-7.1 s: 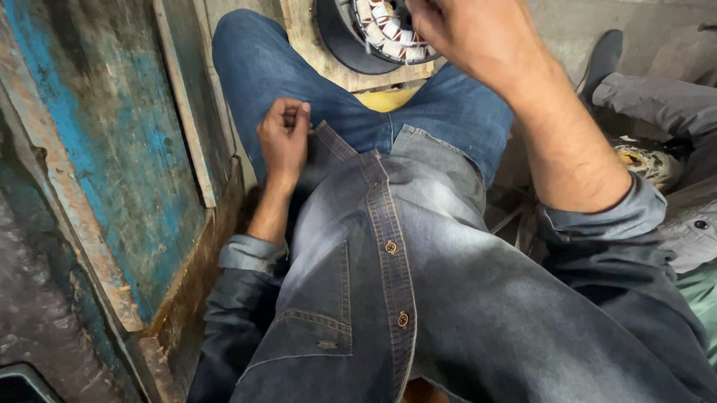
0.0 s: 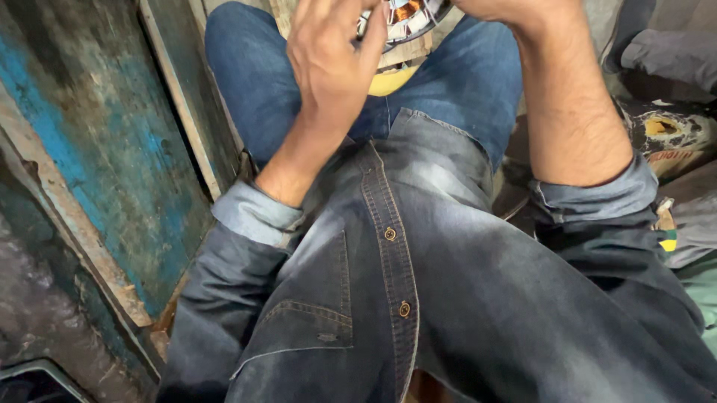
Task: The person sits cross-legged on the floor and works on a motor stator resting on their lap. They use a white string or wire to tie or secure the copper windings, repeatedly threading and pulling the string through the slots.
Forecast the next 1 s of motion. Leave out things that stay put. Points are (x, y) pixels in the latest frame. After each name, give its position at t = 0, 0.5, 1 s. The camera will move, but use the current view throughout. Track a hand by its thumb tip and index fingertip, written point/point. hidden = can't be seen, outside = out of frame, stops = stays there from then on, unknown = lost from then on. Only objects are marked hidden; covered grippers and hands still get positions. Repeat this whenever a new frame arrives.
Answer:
left hand: (390, 6)/(378, 1) outside/(365, 9) (396, 27)/(393, 62)

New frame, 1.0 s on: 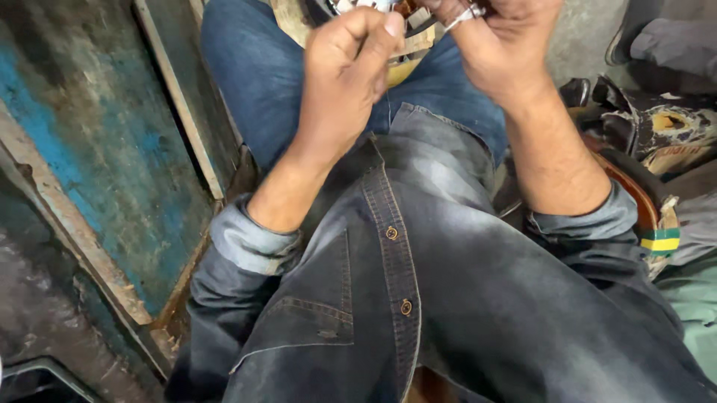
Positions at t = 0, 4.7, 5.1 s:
left hand: (397, 22)/(394, 57) (411, 15)/(382, 24) (417, 5)/(396, 14)

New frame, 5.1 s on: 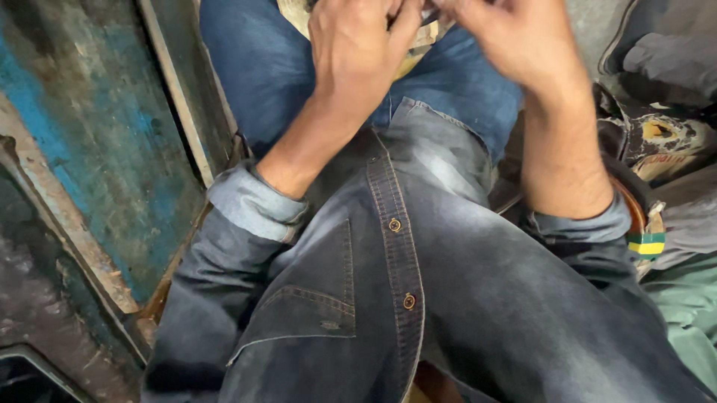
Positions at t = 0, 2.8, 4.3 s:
white string: hidden (502, 49) (471, 77)
left hand: outside/(402, 3) outside outside
right hand: (452, 2)/(444, 4) (583, 76)/(574, 104) (521, 133)/(519, 154)

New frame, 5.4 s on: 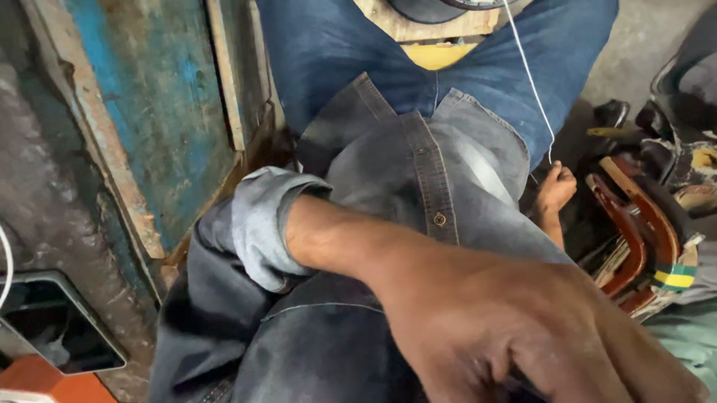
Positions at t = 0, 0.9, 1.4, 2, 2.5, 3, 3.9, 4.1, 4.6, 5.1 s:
white string: (530, 78) (514, 81) (514, 69) (506, 62) (533, 66) (502, 76) (471, 75) (474, 81) (476, 81) (493, 76)
right hand: (561, 139)/(553, 162) (555, 139)/(549, 164) (563, 86)/(582, 72) (541, 112)/(538, 138) (550, 128)/(556, 141) (563, 127)/(550, 152) (464, 137)/(473, 139) (457, 132)/(464, 128) (464, 149)/(466, 144) (579, 204)/(544, 211)

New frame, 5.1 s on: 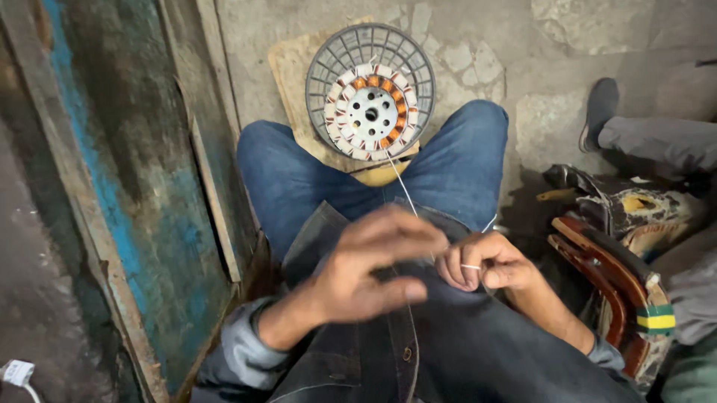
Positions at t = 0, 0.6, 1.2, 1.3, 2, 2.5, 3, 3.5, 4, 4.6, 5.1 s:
white string: (408, 197) (411, 202) (420, 214) (421, 217) (400, 106) (531, 137) (523, 191) (467, 253) (442, 233) (433, 186) (447, 157)
round motor stator with copper windings: (371, 114) (371, 114) (371, 114) (371, 114) (371, 114) (372, 121) (374, 127) (376, 127) (369, 138) stops
left hand: (440, 297)/(449, 240) outside (393, 156)/(385, 122) (392, 158)/(384, 126) (353, 138)/(366, 156) (383, 141)/(370, 126) (380, 143)/(373, 132) (384, 154)/(381, 142) (413, 269)/(409, 252) (437, 236)/(426, 161) (356, 200)/(363, 195)
right hand: (497, 280)/(480, 288) (477, 273)/(467, 279) (517, 267)/(509, 282) (520, 269)/(509, 283) (542, 80)/(532, 101) (671, 173)/(665, 197) (651, 237)/(638, 241) (587, 357)/(554, 354) (486, 227)/(479, 217) (448, 215)/(452, 206) (537, 168)/(532, 167)

